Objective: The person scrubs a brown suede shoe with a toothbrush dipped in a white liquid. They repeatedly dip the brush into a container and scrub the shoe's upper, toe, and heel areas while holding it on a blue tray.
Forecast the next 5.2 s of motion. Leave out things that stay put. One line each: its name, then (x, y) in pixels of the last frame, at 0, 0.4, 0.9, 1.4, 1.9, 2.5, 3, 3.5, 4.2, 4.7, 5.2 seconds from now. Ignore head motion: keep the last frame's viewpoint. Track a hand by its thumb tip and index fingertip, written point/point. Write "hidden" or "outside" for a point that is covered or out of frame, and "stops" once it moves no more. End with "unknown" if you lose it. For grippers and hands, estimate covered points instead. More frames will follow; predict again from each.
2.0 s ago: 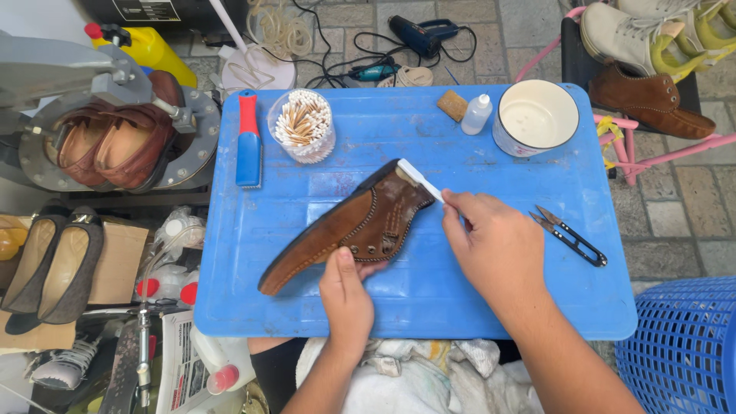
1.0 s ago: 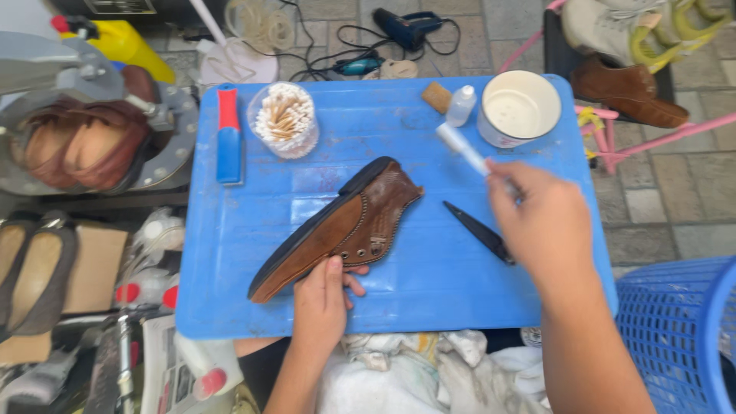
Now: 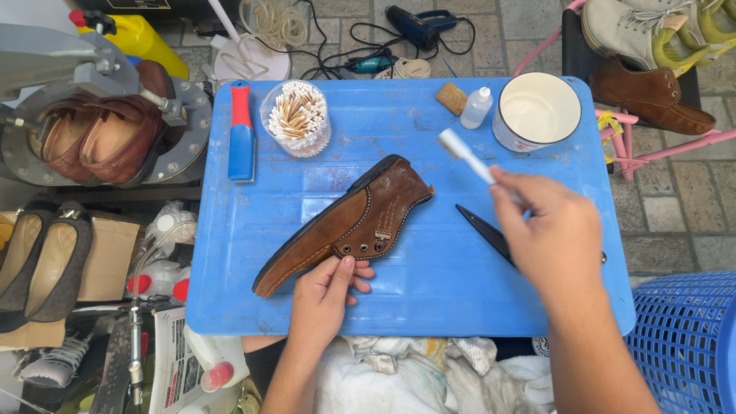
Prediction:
white toothbrush: (482, 170) (432, 196) (427, 204) (427, 200) (426, 210) (428, 209) (390, 235) (387, 248) (397, 231) (431, 238) (557, 122)
left hand: (350, 259)/(366, 265) (354, 261)/(366, 274) (356, 261)/(366, 276) (351, 258)/(363, 275) (347, 257)/(352, 255) (345, 253)/(328, 257) (352, 255)/(331, 260) (351, 255)/(328, 260) (354, 254)/(333, 256) (346, 254)/(324, 256) (356, 256)/(323, 225)
right hand: (495, 191)/(496, 171) (447, 212)/(444, 196) (435, 226)/(431, 209) (437, 219)/(438, 207) (432, 234)/(433, 222) (434, 235)/(431, 215) (400, 259)/(393, 243) (398, 267)/(392, 252) (404, 259)/(400, 246) (448, 249)/(447, 237) (570, 125)/(571, 119)

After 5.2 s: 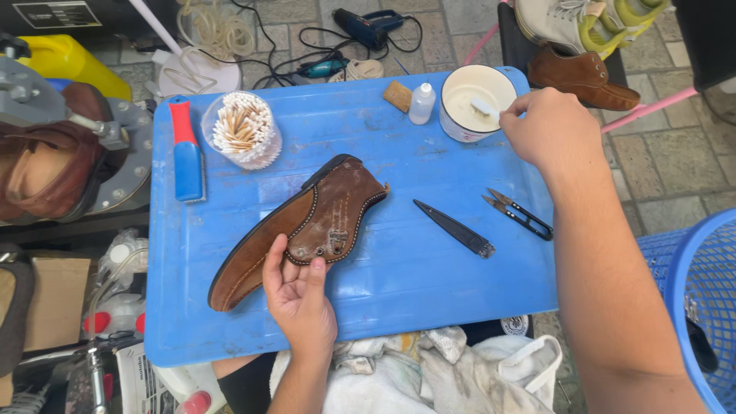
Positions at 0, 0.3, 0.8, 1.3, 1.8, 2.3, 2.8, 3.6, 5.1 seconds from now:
white toothbrush: (499, 115) (507, 104) (413, 215) (396, 219) (371, 259) (361, 253) (349, 242) (361, 212) (419, 232)
left hand: (318, 263)/(282, 236) (330, 267)/(278, 235) (332, 265)/(280, 236) (336, 266)/(284, 237) (328, 266)/(286, 234) (318, 279)/(288, 235) (308, 265)/(295, 271) (311, 262)/(305, 271) (306, 263)/(302, 265)
right hand: (510, 117)/(512, 111) (511, 119)/(516, 109) (422, 233)/(418, 214) (403, 244)/(399, 226) (382, 281)/(377, 264) (373, 277)/(366, 261) (362, 263)/(356, 245) (377, 230)/(368, 208) (426, 249)/(422, 236)

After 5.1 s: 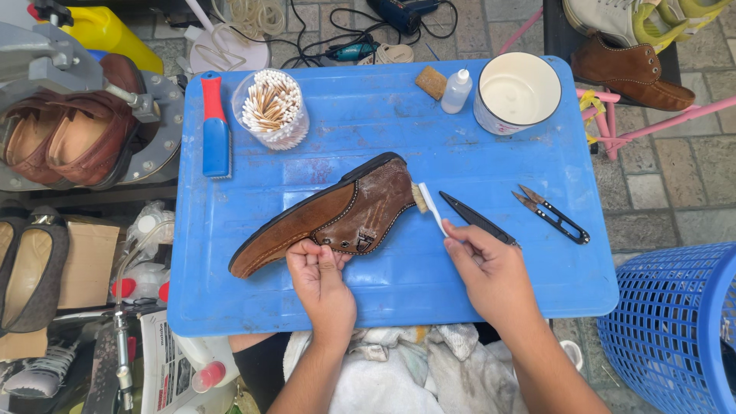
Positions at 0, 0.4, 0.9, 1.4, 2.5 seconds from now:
white toothbrush: (442, 224) (432, 197) (384, 244) (394, 206) (381, 242)
left hand: (326, 248)/(321, 250) (325, 250)/(320, 249) (330, 248)/(319, 261) (337, 250)/(327, 264) (343, 252)/(336, 267)
right hand: (448, 242)/(445, 229) (439, 213)/(433, 198) (402, 261)/(398, 241) (401, 235)/(400, 225) (399, 262)/(394, 252)

